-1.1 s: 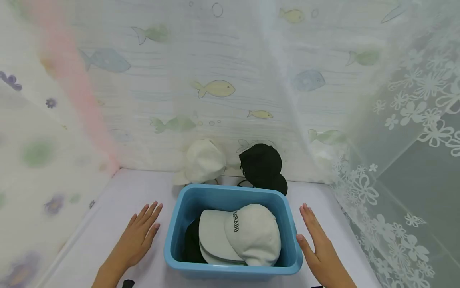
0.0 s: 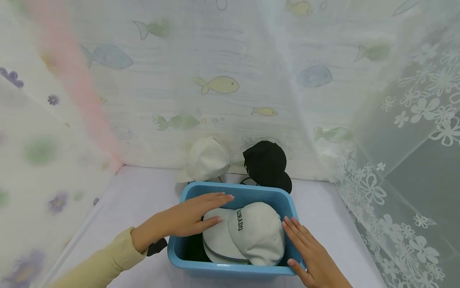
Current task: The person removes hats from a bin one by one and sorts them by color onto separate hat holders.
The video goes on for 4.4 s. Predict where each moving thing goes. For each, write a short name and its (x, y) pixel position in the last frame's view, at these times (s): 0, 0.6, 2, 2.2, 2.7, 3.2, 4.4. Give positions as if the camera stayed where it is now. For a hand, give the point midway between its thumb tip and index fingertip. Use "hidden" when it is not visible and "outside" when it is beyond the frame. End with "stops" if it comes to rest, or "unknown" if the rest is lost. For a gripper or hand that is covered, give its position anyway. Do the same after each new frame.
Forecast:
white baseball cap with black lettering: (249, 233) (249, 233) (252, 240) (252, 240) (249, 238) (245, 234) (241, 237)
left hand: (224, 209) (248, 209) (272, 223) (270, 223) (265, 218) (258, 210) (259, 216)

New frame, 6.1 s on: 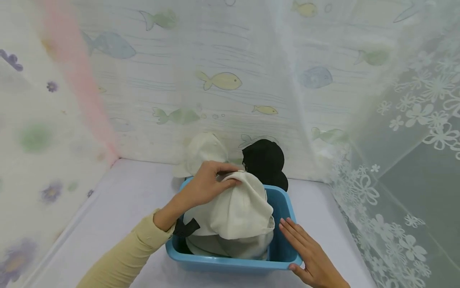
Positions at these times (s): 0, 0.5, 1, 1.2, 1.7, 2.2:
white baseball cap with black lettering: (234, 207) (232, 191) (229, 162) (226, 155) (213, 134) (205, 122)
left hand: (240, 178) (234, 158) (229, 128) (224, 121) (213, 99) (201, 90)

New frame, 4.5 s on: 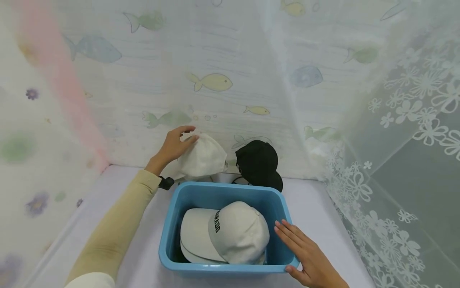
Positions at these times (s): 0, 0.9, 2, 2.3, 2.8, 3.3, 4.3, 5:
left hand: (194, 132) (157, 167) (158, 168) (155, 164) (157, 171) (160, 168) (162, 171) (164, 175)
right hand: (278, 246) (233, 172) (222, 145) (220, 142) (217, 152) (217, 147) (216, 154) (217, 154)

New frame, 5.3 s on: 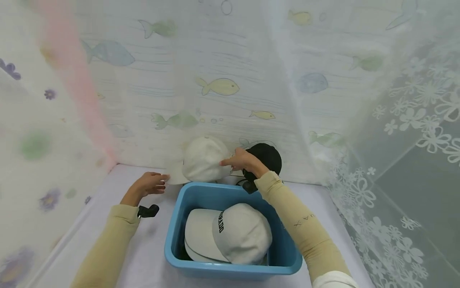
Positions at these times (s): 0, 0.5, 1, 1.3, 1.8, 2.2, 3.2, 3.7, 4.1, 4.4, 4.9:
left hand: (163, 177) (163, 158) (197, 157) (226, 178) (245, 206) (253, 211) (253, 222) (250, 217) (248, 218) (246, 215) (243, 210)
right hand: (226, 157) (232, 162) (259, 210) (271, 231) (275, 247) stops

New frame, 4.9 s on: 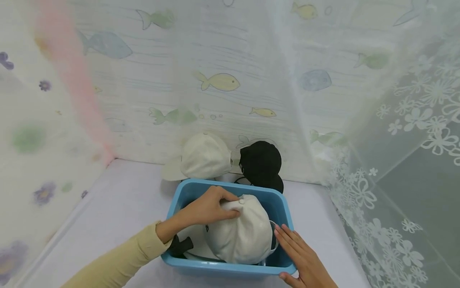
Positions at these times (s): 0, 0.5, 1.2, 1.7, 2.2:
white baseball cap with black lettering: (233, 231) (233, 230) (232, 227) (229, 210) (222, 176)
left hand: (241, 209) (237, 212) (229, 204) (226, 184) (216, 152)

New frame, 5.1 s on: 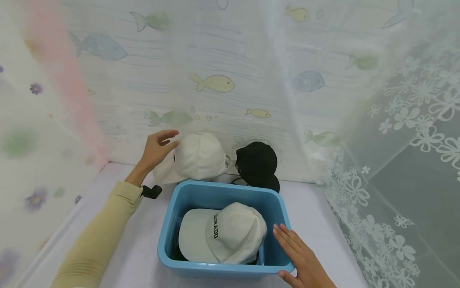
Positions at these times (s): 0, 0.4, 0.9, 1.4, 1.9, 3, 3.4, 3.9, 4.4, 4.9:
left hand: (175, 137) (152, 155) (152, 168) (154, 169) (158, 169) (156, 165) (157, 160) (157, 163) (160, 170) (158, 165)
right hand: (272, 248) (267, 230) (236, 175) (225, 152) (221, 153) (218, 148) (222, 143) (216, 155) stops

